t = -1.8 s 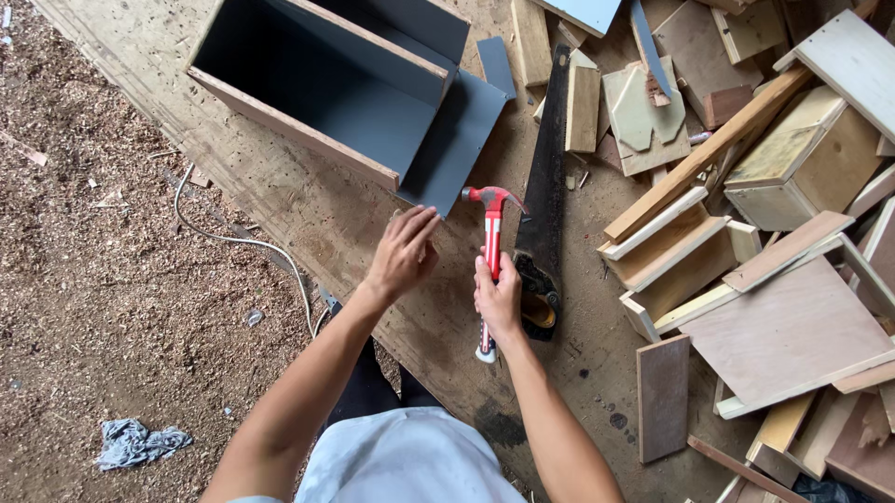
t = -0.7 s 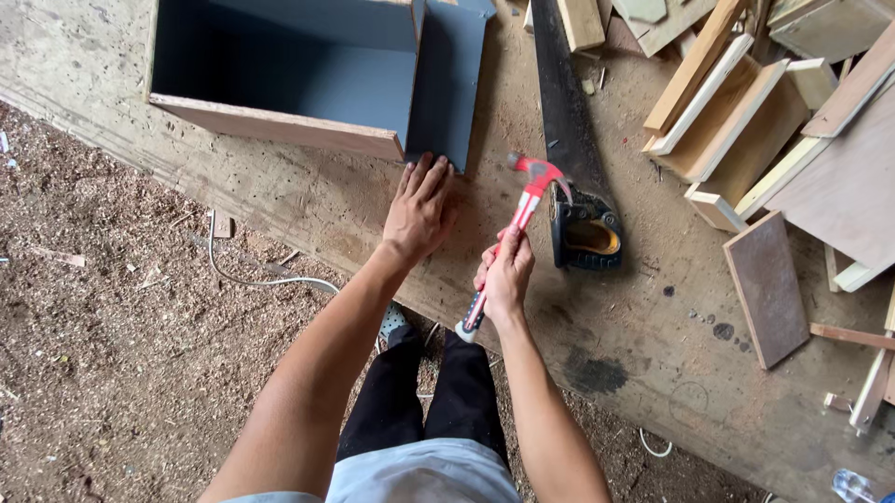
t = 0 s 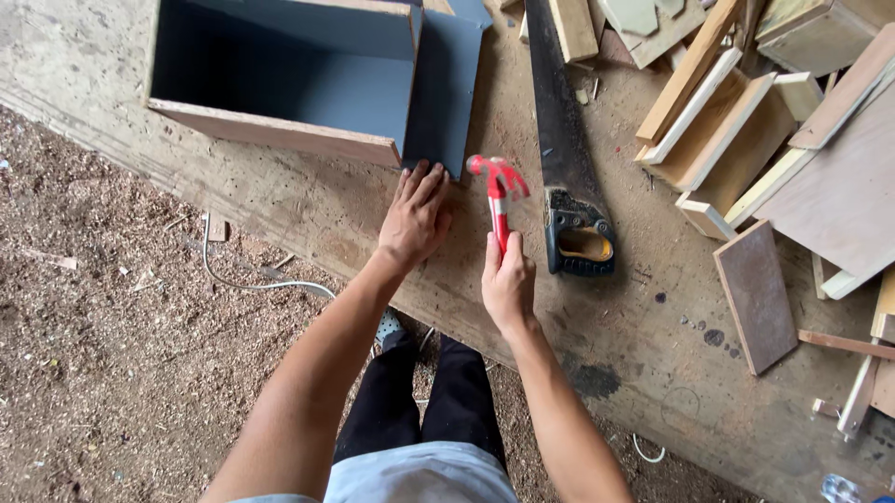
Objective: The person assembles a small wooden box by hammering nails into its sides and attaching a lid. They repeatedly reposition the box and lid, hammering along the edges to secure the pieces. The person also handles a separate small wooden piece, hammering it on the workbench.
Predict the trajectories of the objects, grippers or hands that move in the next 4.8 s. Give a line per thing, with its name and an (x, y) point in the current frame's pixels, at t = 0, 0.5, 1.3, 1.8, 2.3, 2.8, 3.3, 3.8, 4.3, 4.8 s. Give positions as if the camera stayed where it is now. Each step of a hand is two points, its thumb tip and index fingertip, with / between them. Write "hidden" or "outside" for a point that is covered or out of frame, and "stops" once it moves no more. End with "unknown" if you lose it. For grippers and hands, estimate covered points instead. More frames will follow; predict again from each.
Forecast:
red claw hammer: (501, 226) (508, 214) (492, 216) (484, 217) (489, 218) (508, 206) (492, 214) (494, 214) (488, 214) (467, 205)
left hand: (445, 210)/(445, 169) (436, 212)/(428, 174) (424, 194)/(437, 163) (419, 193)/(441, 162) (436, 196)/(436, 167) (431, 177)/(424, 178) (429, 170)/(437, 183) (430, 157)/(430, 181) (425, 158)/(426, 176) (430, 159)/(432, 180)
right hand: (494, 234)/(498, 242) (501, 223)/(507, 233) (492, 227)/(502, 233) (490, 225)/(499, 234) (494, 232)/(499, 240) (501, 209)/(505, 228) (482, 224)/(488, 241) (499, 225)/(509, 236) (495, 226)/(500, 234) (481, 221)/(490, 229)

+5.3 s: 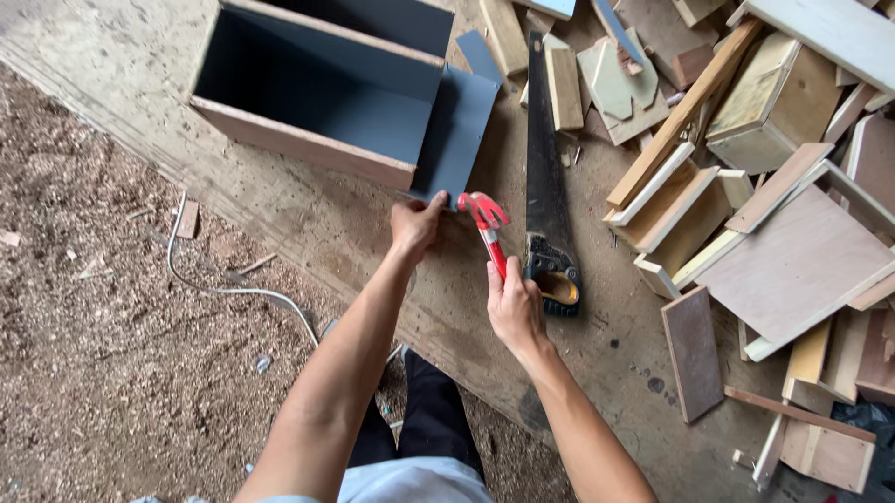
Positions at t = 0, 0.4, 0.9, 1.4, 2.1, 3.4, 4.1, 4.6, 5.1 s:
red claw hammer: (495, 251) (493, 252) (500, 281) (500, 278) (500, 278) (495, 248) (481, 250) (495, 252) (483, 250)
small wooden block: (564, 88) (564, 88) (564, 88) (565, 91) (492, 178) stops
right hand: (493, 266)/(502, 277) (492, 267)/(493, 277) (490, 276)/(501, 294) (547, 131)/(567, 120) (499, 191)/(494, 162) (487, 262)/(489, 270) (483, 263)/(484, 270) (485, 262)/(481, 271) (481, 265)/(478, 277)

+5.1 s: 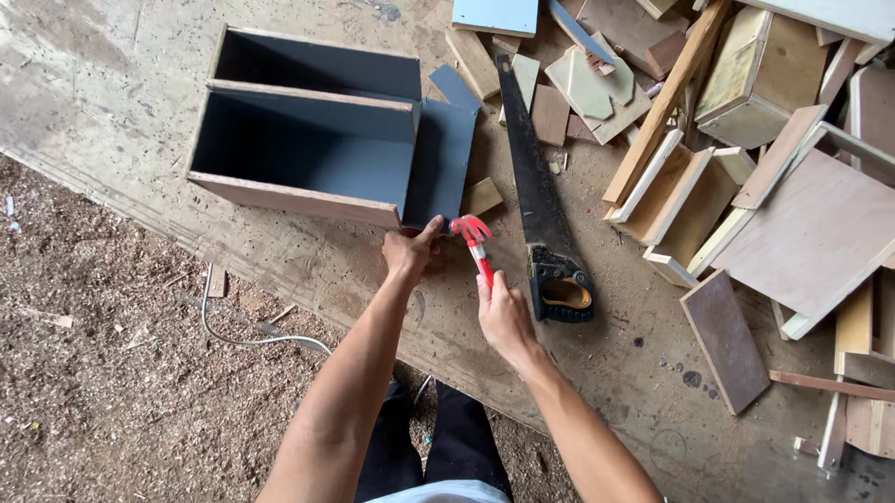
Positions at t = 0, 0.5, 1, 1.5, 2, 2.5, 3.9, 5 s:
red claw hammer: (482, 265) (498, 266) (510, 270) (631, 271) (622, 267) (606, 267) stops
blue and brown lid panel: (439, 166) (442, 162) (441, 165) (445, 167) (458, 164) (455, 171) (518, 72) (505, 148)
two-compartment wooden box with blue interior: (308, 129) (308, 129) (308, 129) (308, 129) (308, 129) (329, 140) (339, 131) (392, 157)
left hand: (442, 215)/(432, 237) (442, 218)/(430, 233) (441, 220)/(432, 236) (443, 221)/(436, 242) (444, 238)/(421, 224) (396, 223)/(388, 217) (422, 199)/(415, 196) (290, 99)/(282, 87)
right hand: (485, 280)/(485, 292) (489, 276)/(487, 273) (504, 279)/(499, 293) (608, 264)/(606, 281) (590, 265)/(596, 272) (457, 207)/(467, 205) (560, 119)/(556, 113) (528, 164)/(527, 158)

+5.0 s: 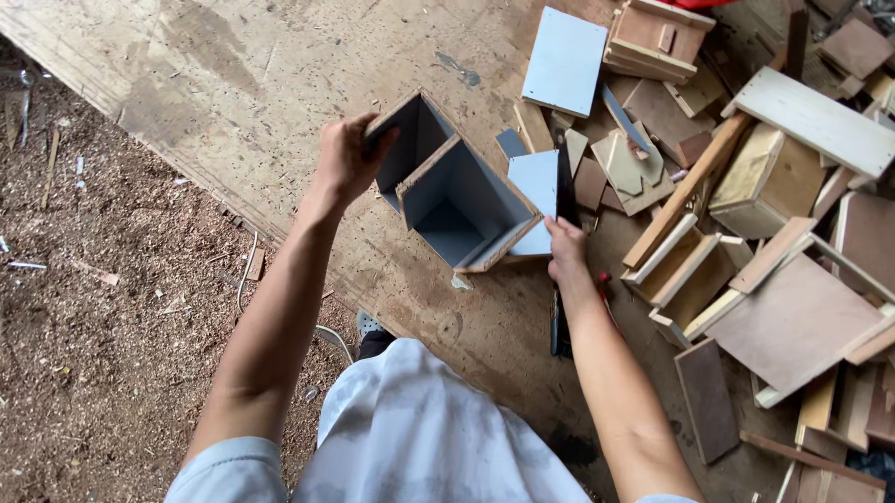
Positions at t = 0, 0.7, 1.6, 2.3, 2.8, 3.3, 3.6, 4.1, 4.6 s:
blue and brown lid panel: (536, 200) (526, 187) (595, 80) (555, 74) (516, 93) (458, 99) (454, 107) (450, 120) (445, 124)
two-compartment wooden box with blue interior: (450, 189) (440, 164) stops
left hand: (391, 131)/(386, 121) (364, 138)/(355, 116) (403, 201)/(330, 104) (420, 204)/(414, 113) (372, 117)/(366, 73) (362, 66)/(373, 29) (371, 103)/(369, 37) (364, 175)/(361, 67) (364, 176)/(364, 85)
right hand: (548, 217)/(547, 213) (516, 220)/(516, 217) (626, 136)/(634, 117) (593, 124)/(600, 107) (570, 136)/(570, 125) (532, 135)/(532, 113) (535, 137)/(532, 118) (517, 151)/(511, 145) (500, 174)/(534, 116)

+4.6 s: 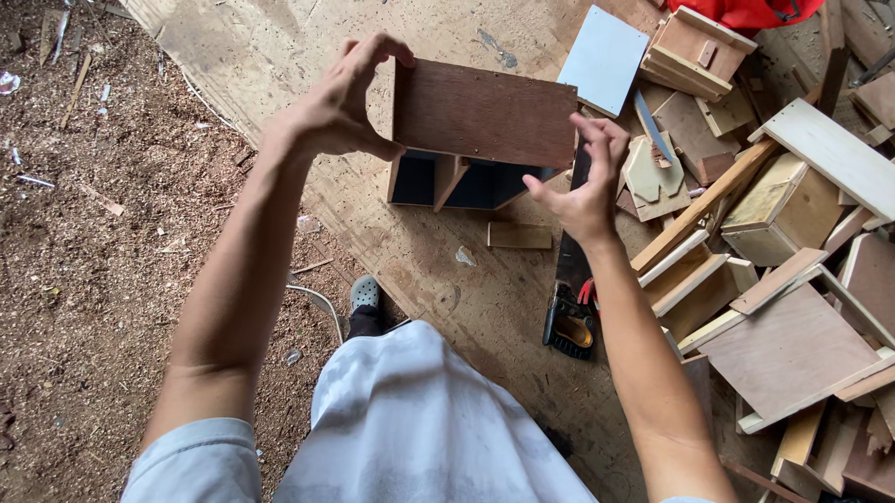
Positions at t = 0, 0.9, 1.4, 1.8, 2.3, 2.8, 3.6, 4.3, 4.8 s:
red claw hammer: (587, 296) (587, 296) (587, 296) (587, 296) (587, 296) (587, 296) (587, 296) (639, 305) (627, 304)
blue and brown lid panel: (484, 113) (486, 100) (488, 98) (491, 100) (569, 153) (575, 212) (528, 274) (509, 258) (509, 258)
left hand: (390, 156)/(406, 63) (401, 140)/(403, 39) (400, 144)/(410, 47) (401, 146)/(413, 50) (479, 203)/(503, 118) (511, 249)/(539, 185) (490, 312)/(501, 274) (476, 296)/(463, 240) (519, 276)/(528, 234)
right hand: (525, 174)/(569, 121) (589, 137)/(580, 115) (589, 140)/(581, 116) (605, 138)/(587, 114) (659, 194)/(660, 167) (605, 272)/(630, 206) (557, 313)/(592, 276) (639, 335)/(641, 326) (661, 305)/(612, 309)

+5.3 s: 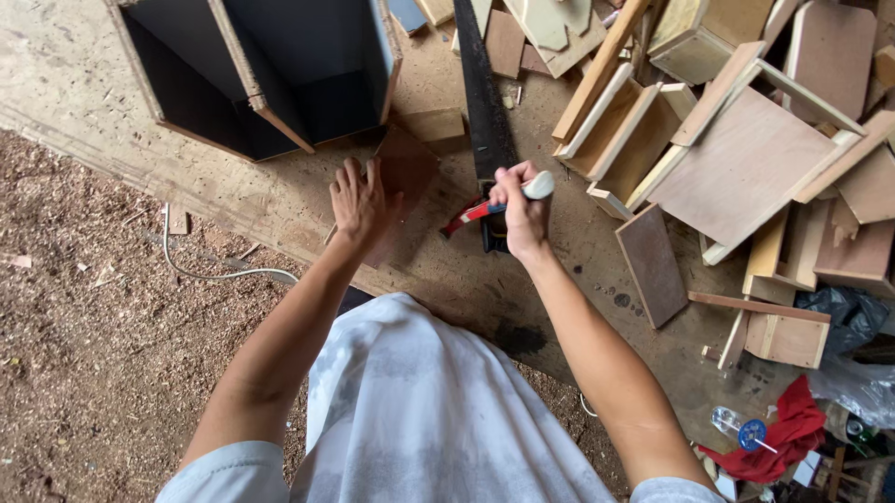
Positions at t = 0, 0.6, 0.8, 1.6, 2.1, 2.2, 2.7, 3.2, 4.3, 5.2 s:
red claw hammer: (487, 208) (464, 171) (469, 159) (473, 174) (470, 200) (477, 196) (503, 210) (569, 217) (522, 241) (523, 225)
left hand: (401, 196)/(376, 156) (425, 203)/(429, 176) (422, 200)/(430, 176) (415, 204)/(431, 168) (422, 205)/(432, 168) (422, 204)/(433, 168) (420, 195)/(433, 164) (459, 198)/(464, 181) (460, 200)/(463, 202) (416, 229)/(394, 160)
right hand: (498, 173)/(508, 190) (474, 93)/(488, 120) (476, 83)/(491, 110) (487, 150)/(501, 172) (479, 205)/(487, 226) (499, 189)/(505, 211) (527, 231)/(530, 250) (648, 196)/(644, 217) (565, 193)/(574, 217) (581, 170)/(620, 170)

